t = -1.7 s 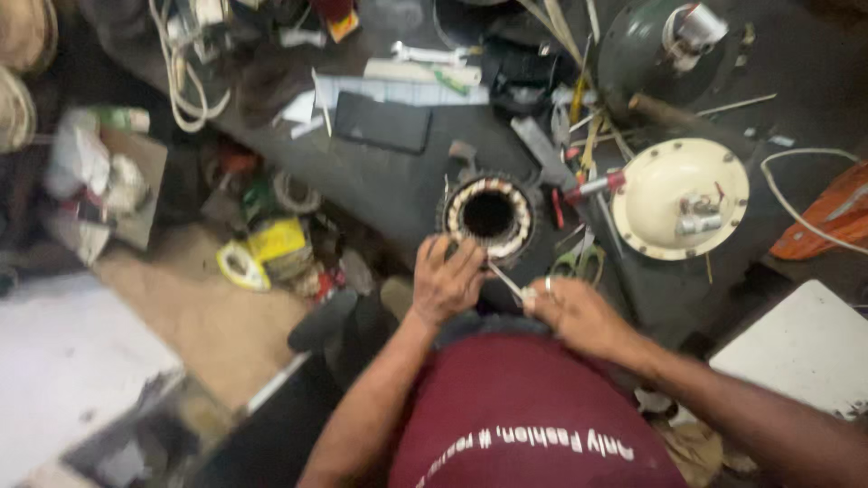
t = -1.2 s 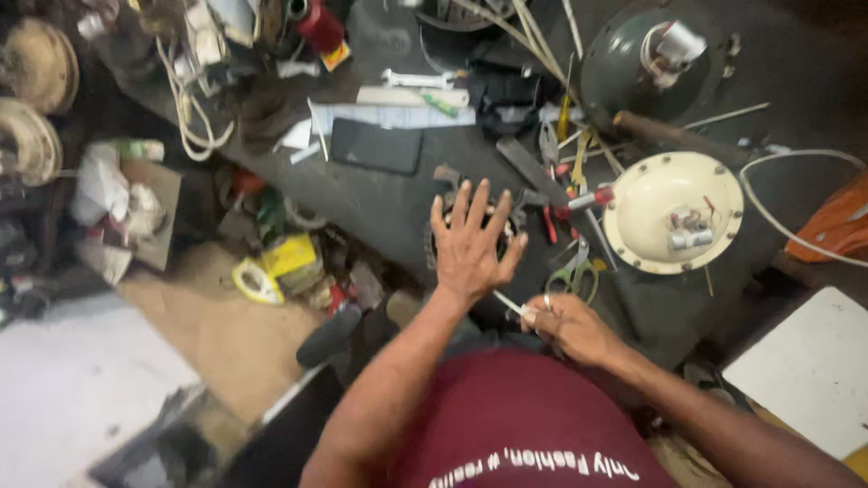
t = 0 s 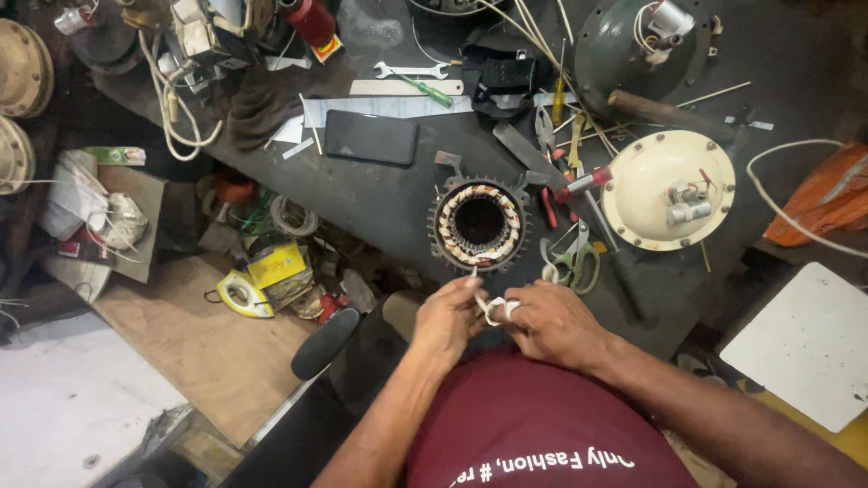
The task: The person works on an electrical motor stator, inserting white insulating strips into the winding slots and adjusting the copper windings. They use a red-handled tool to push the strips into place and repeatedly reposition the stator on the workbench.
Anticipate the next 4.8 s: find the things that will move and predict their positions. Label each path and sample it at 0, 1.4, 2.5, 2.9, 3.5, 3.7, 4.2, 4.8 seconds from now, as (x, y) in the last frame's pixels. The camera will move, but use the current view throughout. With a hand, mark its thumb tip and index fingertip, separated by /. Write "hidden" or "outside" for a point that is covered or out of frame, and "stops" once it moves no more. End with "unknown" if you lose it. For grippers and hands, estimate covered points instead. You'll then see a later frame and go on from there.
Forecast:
white insulating tape strip: (488, 306) (482, 302) (479, 293) (483, 295) (487, 293) (495, 285) (492, 265) (499, 280)
left hand: (471, 282)/(478, 284) (491, 319)/(499, 325) (469, 288)/(473, 293) (477, 292)/(461, 277) (474, 287)/(469, 263) (476, 275)/(486, 261) (470, 262)/(478, 248) (478, 272)/(483, 252)
right hand: (510, 328)/(494, 318) (490, 303)/(485, 304) (481, 312)/(498, 310) (478, 296)/(476, 273) (492, 291)/(485, 274) (504, 287)/(491, 276) (504, 251)/(493, 237) (505, 256)/(495, 243)

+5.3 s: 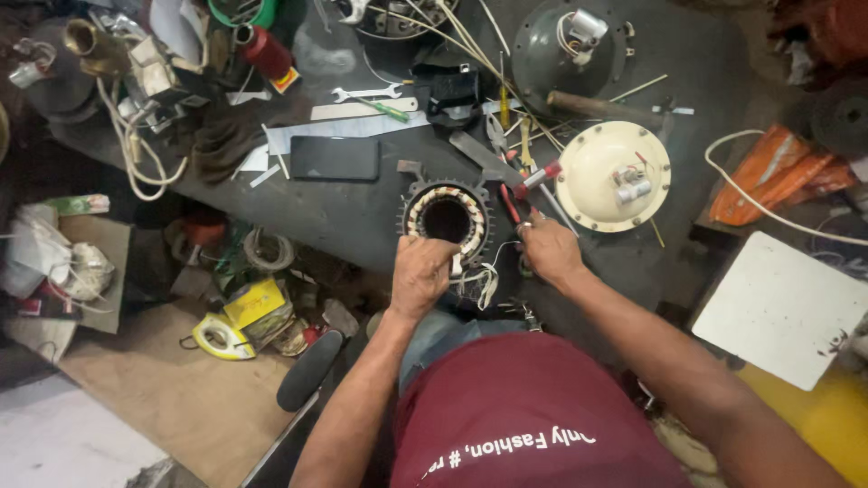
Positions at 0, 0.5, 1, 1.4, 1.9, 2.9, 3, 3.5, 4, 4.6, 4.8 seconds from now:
white insulating tape strip: (479, 282) (484, 282) (469, 269) (462, 260) (475, 239) (450, 271) (450, 268) (475, 254) (471, 239) stops
left hand: (450, 252)/(458, 251) (447, 271)/(455, 255) (450, 272)/(452, 255) (451, 273)/(453, 255) (444, 267)/(450, 253) (447, 273)/(450, 257) (447, 273)/(450, 256) (446, 269)/(450, 255) (448, 271)/(456, 258) (450, 262)/(453, 255) (450, 261)/(453, 254)
right hand: (524, 238)/(527, 233) (520, 234)/(515, 226) (477, 256)/(468, 246) (484, 255)/(458, 240) (494, 211)/(484, 201) (463, 249)/(460, 244) (466, 245)/(459, 240) (504, 266)/(498, 263) (466, 221)/(464, 212) (463, 227)/(461, 218) (465, 230)/(465, 222)

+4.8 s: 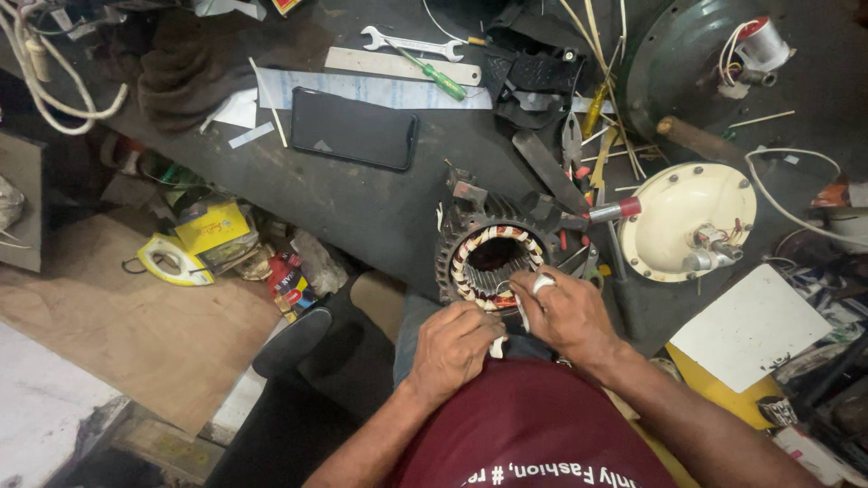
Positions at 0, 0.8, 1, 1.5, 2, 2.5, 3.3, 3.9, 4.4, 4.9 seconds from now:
motor stator with copper windings: (495, 259) (495, 267) (495, 271) (500, 286) (498, 279) (497, 271) (501, 270) (499, 263) (495, 257) (498, 266)
white insulating tape strip: (519, 314) (505, 340) (507, 338) (513, 329) stops
left hand: (494, 335)/(501, 330) (496, 341)/(503, 337) (494, 343)/(503, 340) (486, 355)/(497, 353) (483, 350)/(494, 347) (483, 344)/(494, 345) (482, 345)/(495, 343) (482, 339)/(497, 338) (483, 336)/(494, 336) (481, 342)/(496, 343)
right hand: (515, 288)/(518, 280) (513, 290)/(511, 278) (518, 281)/(509, 272) (517, 272)/(499, 263) (515, 270)/(501, 264) (512, 272)/(500, 263) (517, 271)/(501, 264) (516, 266)/(499, 256) (520, 268)/(500, 261) (521, 277)/(500, 270)

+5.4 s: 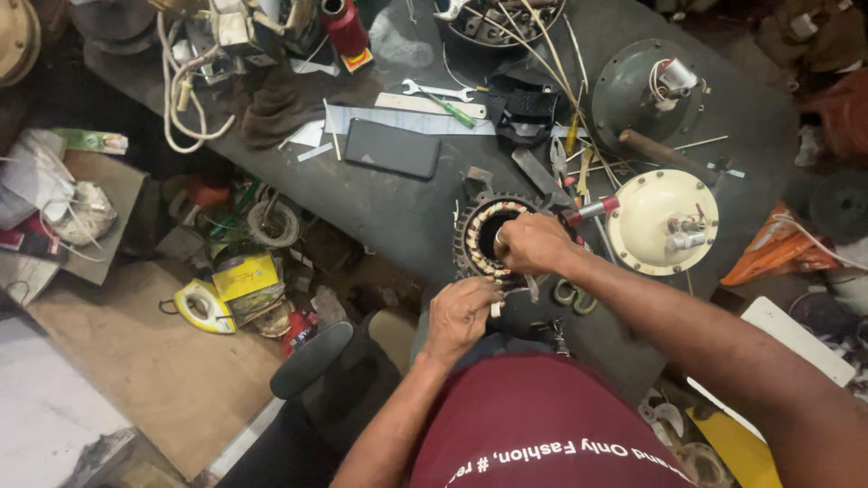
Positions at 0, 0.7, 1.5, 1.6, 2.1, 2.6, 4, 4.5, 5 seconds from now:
motor stator with copper windings: (499, 235) (500, 237) (503, 237) (503, 236) (503, 238) (517, 234) (510, 247) (504, 250) (493, 247)
white insulating tape strip: (513, 293) (514, 295) (515, 305) (515, 302) (514, 300) (543, 285) (532, 281) (574, 261) (553, 265)
yellow-handled screwdriver: (572, 130) (572, 130) (572, 130) (572, 130) (572, 130) (572, 130) (566, 289) (673, 280) (548, 303)
left hand: (489, 300)/(497, 296) (487, 299)/(497, 292) (482, 302)/(496, 293) (480, 302)/(495, 295) (482, 301)/(497, 292) (507, 279)/(523, 272) (517, 263)/(514, 262) (516, 272)/(505, 264) (509, 273)/(509, 265)
right hand: (511, 257)/(499, 258) (512, 252)/(505, 253) (511, 263)/(502, 261) (512, 263)/(502, 259) (514, 266)/(502, 264) (639, 240)/(635, 229) (523, 318)/(553, 296) (626, 303)/(643, 287) (536, 301)/(545, 297)

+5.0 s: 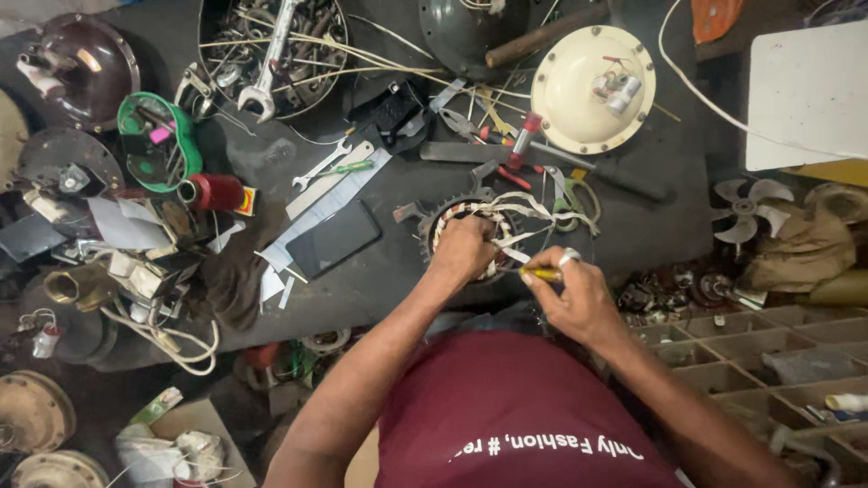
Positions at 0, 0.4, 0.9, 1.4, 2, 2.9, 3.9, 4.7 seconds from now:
white insulating tape strip: (521, 217) (519, 221) (527, 231) (534, 229) (513, 240) (522, 232) (528, 223) (527, 265)
yellow-handled screwdriver: (536, 272) (532, 252) (571, 263) (549, 275) (525, 273) (585, 234) (580, 219) (546, 109)
left hand: (497, 247)/(492, 238) (494, 249)/(489, 237) (495, 248)/(493, 242) (491, 250)/(496, 250) (474, 258)/(485, 248) (498, 256)/(477, 241) (488, 242)/(492, 234) (526, 324)/(532, 308)
right hand: (528, 274)/(533, 263) (520, 258)/(528, 252) (567, 262)/(570, 256) (543, 277)/(551, 267) (513, 283)/(519, 272) (574, 234)/(586, 219) (582, 232)/(581, 207) (553, 223)/(511, 223)

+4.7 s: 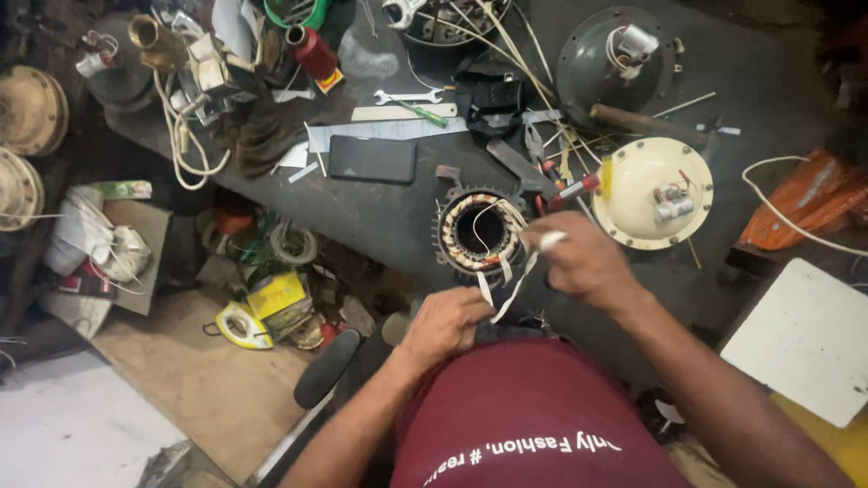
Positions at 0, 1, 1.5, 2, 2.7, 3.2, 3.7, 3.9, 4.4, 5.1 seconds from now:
white insulating tape strip: (507, 278) (496, 252) (504, 259) (507, 280) (488, 283) (487, 283) (488, 282) (489, 282) (493, 280) (497, 289)
yellow-handled screwdriver: (605, 180) (581, 158) stops
left hand: (472, 325)/(486, 316) (485, 239)/(488, 236) (432, 269)/(430, 265) (461, 278)/(443, 257) (460, 276)/(445, 255) (461, 275)/(445, 253) (460, 274)/(443, 252) (460, 274)/(442, 253) (460, 275)/(443, 250) (459, 283)/(442, 260)
right hand: (550, 261)/(521, 234) (510, 239)/(487, 225) (529, 244)/(516, 230) (519, 271)/(491, 255) (503, 261)/(485, 254) (505, 259)/(485, 249) (503, 256)/(487, 253) stops

